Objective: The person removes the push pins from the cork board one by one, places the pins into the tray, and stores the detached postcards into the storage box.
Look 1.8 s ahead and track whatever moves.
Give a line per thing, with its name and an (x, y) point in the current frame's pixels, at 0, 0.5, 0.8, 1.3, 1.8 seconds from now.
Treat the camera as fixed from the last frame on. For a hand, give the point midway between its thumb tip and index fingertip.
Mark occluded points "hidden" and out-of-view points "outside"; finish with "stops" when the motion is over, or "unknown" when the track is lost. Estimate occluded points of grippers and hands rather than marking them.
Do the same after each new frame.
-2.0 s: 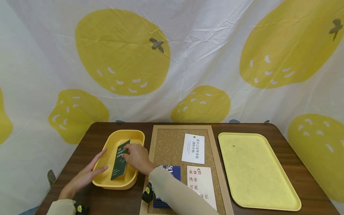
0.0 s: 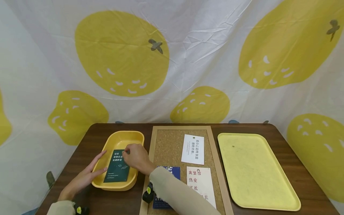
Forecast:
right hand: (128, 151) (130, 147) (140, 142) (157, 138) (172, 135)

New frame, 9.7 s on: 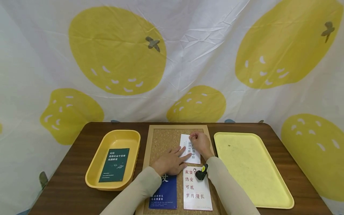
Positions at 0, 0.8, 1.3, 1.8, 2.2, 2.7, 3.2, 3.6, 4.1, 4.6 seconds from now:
small metal push pin: hidden hidden hidden (191, 137) (191, 137) (191, 136) (192, 135) (195, 134) (202, 135) (213, 137)
right hand: (192, 136) (192, 135) (192, 135) (192, 135) (192, 135) (192, 135) (193, 134) (196, 133) (202, 133) (213, 134)

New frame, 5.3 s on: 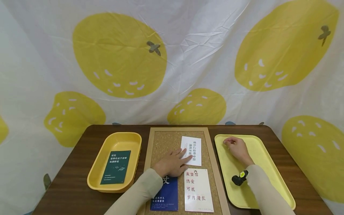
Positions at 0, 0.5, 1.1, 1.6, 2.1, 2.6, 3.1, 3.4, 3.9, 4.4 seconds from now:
right hand: (224, 140) (224, 140) (224, 141) (224, 141) (224, 140) (219, 139) (211, 138) (206, 137) (200, 139) (201, 138)

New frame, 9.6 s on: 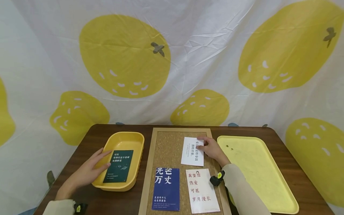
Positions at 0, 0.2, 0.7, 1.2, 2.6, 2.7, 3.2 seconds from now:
left hand: (117, 154) (114, 154) (112, 157) stops

